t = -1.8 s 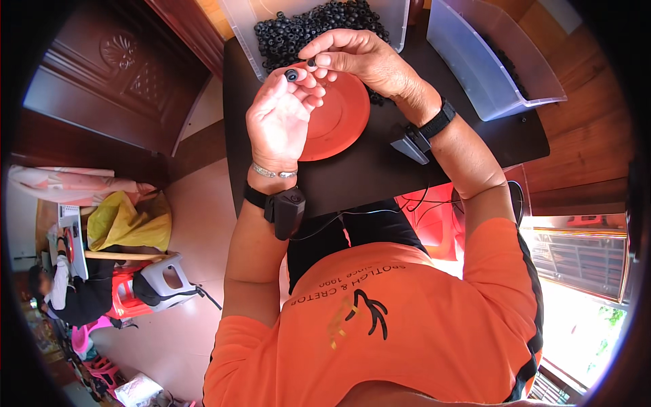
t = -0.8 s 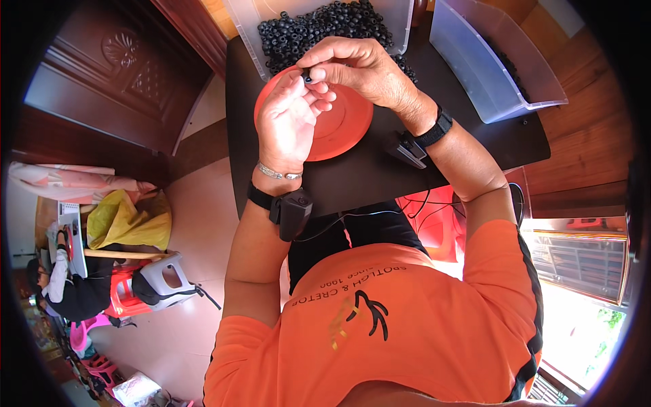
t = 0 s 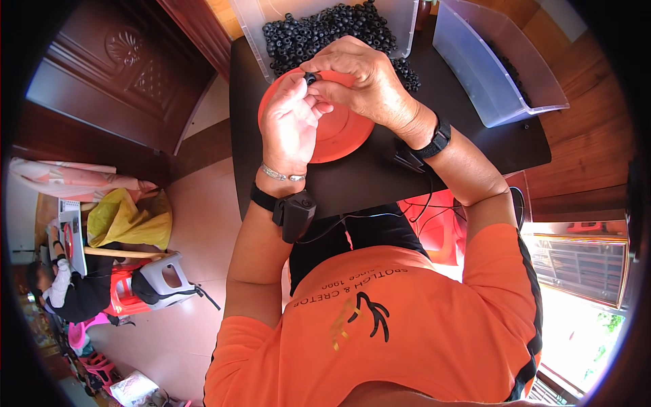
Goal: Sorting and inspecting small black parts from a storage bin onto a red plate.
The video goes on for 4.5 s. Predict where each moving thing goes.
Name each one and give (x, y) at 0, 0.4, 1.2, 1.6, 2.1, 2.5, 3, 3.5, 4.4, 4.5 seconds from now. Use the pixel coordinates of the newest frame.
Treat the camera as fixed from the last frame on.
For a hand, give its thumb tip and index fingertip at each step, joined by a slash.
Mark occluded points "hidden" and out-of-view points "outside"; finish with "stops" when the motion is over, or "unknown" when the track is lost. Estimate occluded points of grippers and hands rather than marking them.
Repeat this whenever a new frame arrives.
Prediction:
left hand: (296, 82)/(306, 75) (295, 79)/(306, 73) (293, 80)/(307, 74) (297, 81)/(314, 75) (294, 79)/(313, 76) (294, 81)/(311, 72) (287, 82)/(309, 69) (284, 79)/(305, 77) (291, 82)/(311, 84) (295, 82)/(316, 84)
right hand: (317, 88)/(309, 67) (317, 87)/(308, 66) (317, 84)/(309, 69) (317, 77)/(309, 72) (315, 91)/(309, 71) (314, 91)/(306, 73) (310, 91)/(303, 77) outside (354, 62)/(348, 55) (344, 63)/(337, 59)

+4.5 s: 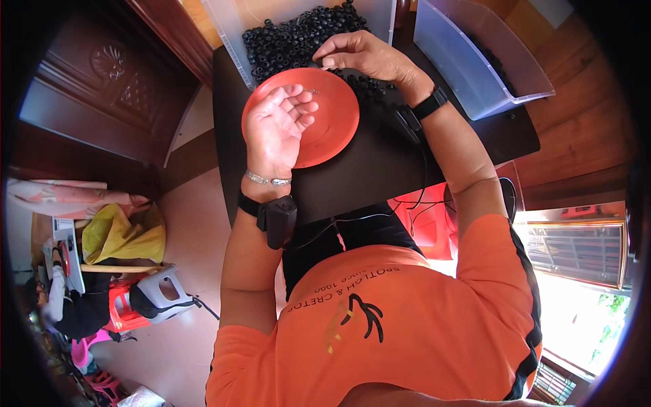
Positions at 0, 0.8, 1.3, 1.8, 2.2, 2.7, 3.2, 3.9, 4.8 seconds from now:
small black plastic ring: (319, 61) (292, 87) (299, 89) (304, 90) (305, 91) (282, 87) (281, 86) (290, 86) (296, 88)
small black plastic insert: hidden hidden hidden hidden hidden (316, 70) (337, 119) stops
left hand: (277, 89)/(297, 89) (282, 88)/(293, 87) (288, 88)/(304, 87) (292, 90)/(307, 89) (293, 90)/(310, 92) (273, 87)/(285, 89) (271, 87)/(284, 87) (277, 87)/(292, 87) (285, 86)/(300, 85)
right hand: (325, 66)/(318, 62) (302, 92)/(292, 81) (310, 88)/(298, 80) (313, 92)/(305, 84) (314, 93)/(311, 88) (323, 76)/(321, 72) (319, 92)/(309, 88) (307, 73)/(297, 73) (303, 81)/(293, 80)

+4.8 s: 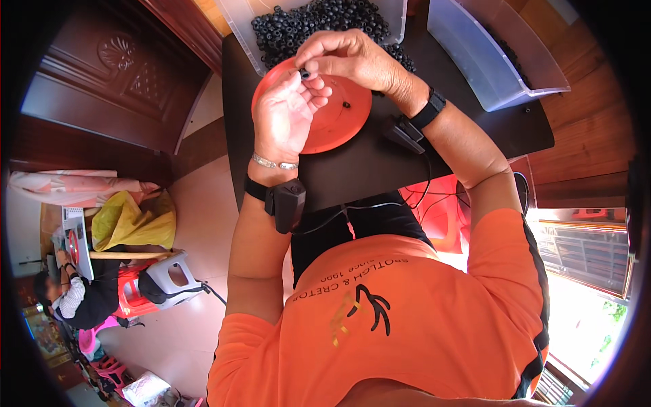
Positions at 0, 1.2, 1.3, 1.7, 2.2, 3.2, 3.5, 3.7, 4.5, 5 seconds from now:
small black plastic ring: (304, 73) (288, 68) (288, 68) (304, 73) (303, 71) (297, 69) stops
small black plastic insert: (346, 105) hidden hidden (306, 50) (297, 62) hidden hidden hidden hidden hidden
left hand: (292, 72)/(308, 70) (278, 69)/(295, 70) (277, 69)/(294, 69) (290, 71)/(311, 73) (290, 69)/(309, 69) (285, 71)/(293, 68) (284, 72)/(296, 67) (289, 70)/(299, 67) (285, 73)/(298, 68) (283, 71)/(300, 65)
right hand: (311, 67)/(301, 65) (343, 101)/(346, 91) (342, 102)/(344, 93) (314, 47)/(306, 46) (304, 60)/(299, 60) (305, 78)/(295, 57) (305, 78)/(294, 59) (309, 77)/(297, 59) (307, 81)/(294, 63) (306, 77)/(299, 59)

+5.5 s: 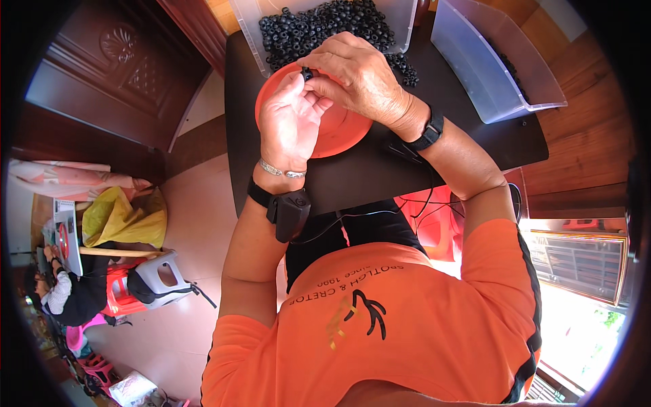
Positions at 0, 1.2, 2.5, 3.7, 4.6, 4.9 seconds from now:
small black plastic ring: hidden hidden (317, 78) (313, 77) (269, 71) (272, 70)
left hand: (294, 74)/(307, 71) (282, 77)/(299, 78) (304, 77)/(321, 75) (301, 75)/(319, 80) (259, 72)/(274, 71) (262, 70)/(277, 71)
right hand: (314, 84)/(307, 62) outside (327, 83)/(308, 64) (338, 71)/(333, 69) (334, 72)/(329, 66) (324, 78)/(320, 73)

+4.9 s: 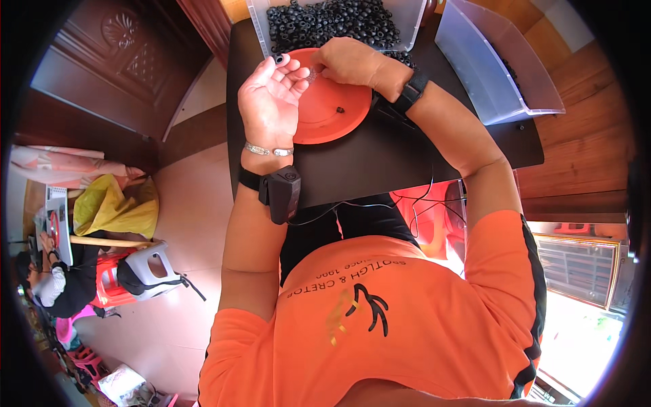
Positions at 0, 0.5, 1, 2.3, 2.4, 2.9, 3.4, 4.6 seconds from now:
small black plastic ring: (278, 59) (292, 61) (313, 66) (317, 65) (320, 66) (319, 66) (315, 66) (310, 67)
small black plastic insert: (340, 110) (340, 110) (340, 110) (329, 46) (330, 47) (324, 56) (319, 59) hidden
left hand: (268, 59)/(283, 60) (282, 61)/(296, 63) (302, 64)/(316, 65) (301, 63)/(319, 69) (305, 63)/(323, 69) (302, 62)/(324, 66) (301, 62)/(322, 66) (296, 64)/(316, 60)
right hand: (327, 71)/(323, 66) (326, 59)/(318, 54) (323, 65)/(312, 58) (333, 44)/(320, 42) (333, 45)/(320, 44) (328, 55)/(316, 53) (325, 61)/(315, 54) (314, 75)/(314, 59)

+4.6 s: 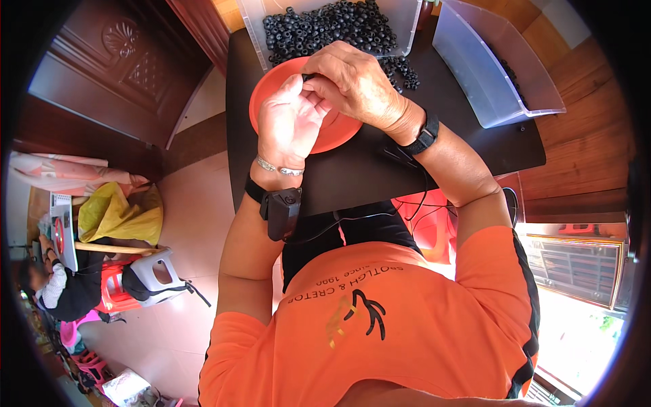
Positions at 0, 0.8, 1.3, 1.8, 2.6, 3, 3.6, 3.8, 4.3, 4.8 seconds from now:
small black plastic ring: hidden hidden hidden hidden hidden hidden hidden (336, 49) (308, 73) (302, 75)
left hand: (294, 74)/(313, 70) (293, 74)/(312, 70) (299, 74)/(310, 69) (285, 71)/(303, 71) (280, 72)/(296, 73) (280, 74)/(295, 74) (287, 78)/(302, 79) (292, 77)/(309, 77) (297, 74)/(313, 75) (290, 77)/(306, 76)
right hand: (312, 85)/(310, 70) (312, 89)/(302, 63) (317, 80)/(313, 60) outside (361, 57)/(354, 55) (357, 64)/(350, 60) (352, 55)/(347, 50) (341, 51)/(333, 47) (315, 76)/(304, 70) (309, 85)/(298, 74)

